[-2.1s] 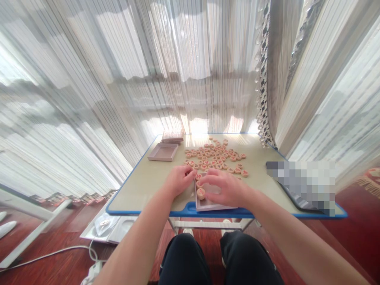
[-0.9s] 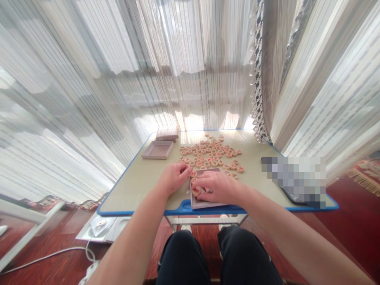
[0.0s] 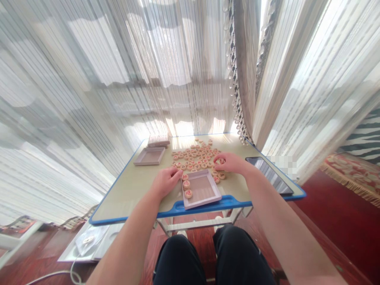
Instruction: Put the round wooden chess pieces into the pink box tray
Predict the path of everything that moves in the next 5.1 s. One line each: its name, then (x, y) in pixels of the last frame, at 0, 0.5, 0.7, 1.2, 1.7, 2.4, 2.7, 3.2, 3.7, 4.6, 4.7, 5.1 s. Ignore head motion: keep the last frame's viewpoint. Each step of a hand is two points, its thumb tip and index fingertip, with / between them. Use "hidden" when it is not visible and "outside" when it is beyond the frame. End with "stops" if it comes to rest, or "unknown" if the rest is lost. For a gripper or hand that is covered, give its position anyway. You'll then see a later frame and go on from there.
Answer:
round wooden chess piece with red character: hidden hidden hidden hidden hidden hidden hidden hidden (203, 155) (196, 185) (197, 186) (193, 190)
right hand: (216, 168)/(214, 164) (218, 159)/(213, 151) (215, 164)/(212, 159) (216, 160)/(213, 155) (214, 165)/(209, 160) (214, 168)/(210, 163) (214, 169)/(210, 164) (205, 161)/(203, 161) (201, 158)/(201, 155) (196, 188)/(199, 184) (196, 190)/(199, 184) (191, 196)/(190, 196)

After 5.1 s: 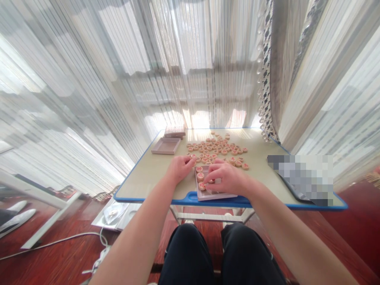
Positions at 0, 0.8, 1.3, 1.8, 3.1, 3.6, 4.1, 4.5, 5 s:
round wooden chess piece with red character: hidden hidden hidden hidden hidden hidden (212, 148) (211, 177) (215, 180)
right hand: (206, 187)/(204, 187) (206, 182)/(202, 182) (214, 179)/(211, 176) (206, 187)/(200, 183) (209, 162)/(204, 163) (214, 153)/(213, 156) (213, 150)/(211, 149) (210, 175)/(211, 176) (221, 178)/(214, 177)

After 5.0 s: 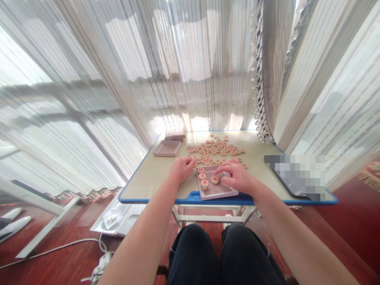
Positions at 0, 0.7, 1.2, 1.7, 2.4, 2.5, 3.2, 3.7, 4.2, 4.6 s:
round wooden chess piece with red character: (215, 180) (215, 188) (211, 191) (209, 192) (207, 192) stops
left hand: (196, 159)/(191, 170) (196, 160)/(190, 170) (197, 160)/(191, 170) (197, 160)/(192, 170) (197, 160)/(192, 170) (197, 160)/(192, 170) (197, 160)/(191, 170) (193, 161)/(192, 168) (191, 164)/(193, 165) (189, 164)/(194, 164)
right hand: (221, 178)/(214, 176) (219, 187)/(219, 186) (214, 191)/(214, 189) (213, 192)/(213, 191) (207, 185)/(206, 185) (207, 185)/(206, 185) (212, 185)/(215, 184) (223, 164)/(221, 163) (230, 161)/(228, 156) (231, 162)/(229, 157)

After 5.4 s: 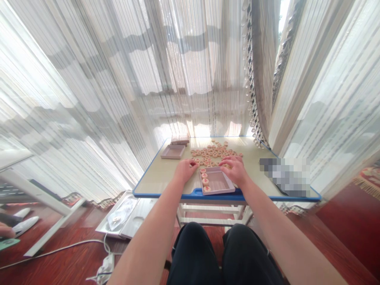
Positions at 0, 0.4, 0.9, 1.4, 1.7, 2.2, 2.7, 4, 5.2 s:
left hand: (197, 165)/(197, 166) (192, 165)/(195, 164) (196, 163)/(195, 165) (190, 157)/(194, 155) (196, 150)/(201, 149) (205, 150)/(208, 150) (205, 150)/(208, 150) (202, 152)/(209, 150) (205, 153)/(212, 152)
right hand: (222, 166)/(219, 167) (222, 166)/(219, 166) (212, 158)/(210, 159) (221, 155)/(219, 156) (224, 153)/(220, 151) (224, 151)/(220, 150) (223, 156)/(223, 155) (224, 150)/(223, 146) (232, 165)/(226, 162)

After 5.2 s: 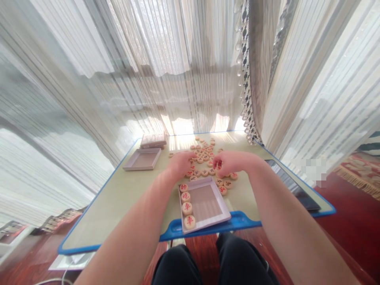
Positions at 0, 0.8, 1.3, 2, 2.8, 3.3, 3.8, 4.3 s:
round wooden chess piece with red character: hidden (214, 157) (202, 188) (200, 196) (190, 219) (192, 225) (190, 214) (190, 214)
left hand: (188, 160)/(196, 157) (187, 157)/(196, 155) (182, 157)/(190, 154) (175, 180)/(175, 189) (180, 183)/(176, 197) (179, 184)/(177, 196) (179, 184)/(175, 197) (177, 181)/(175, 193)
right hand: (223, 175)/(216, 171) (215, 165)/(213, 159) (206, 195)/(203, 191) (202, 202)/(200, 199) (192, 233)/(187, 226) (195, 241)/(191, 232) (202, 184)/(200, 181) (202, 180)/(202, 181)

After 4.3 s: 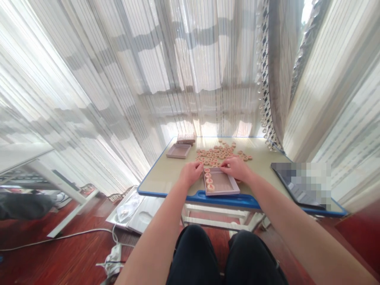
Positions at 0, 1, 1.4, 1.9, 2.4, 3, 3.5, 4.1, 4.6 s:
round wooden chess piece: hidden (232, 157) (220, 175) (220, 176) (221, 176) (216, 173) stops
right hand: (221, 168)/(221, 169) (231, 160)/(232, 158) (221, 171)/(219, 171) (219, 174)/(219, 177) (222, 171)/(223, 174) (217, 175)/(218, 173) (216, 172)/(215, 173) (214, 171)/(211, 171) (221, 164)/(220, 166)

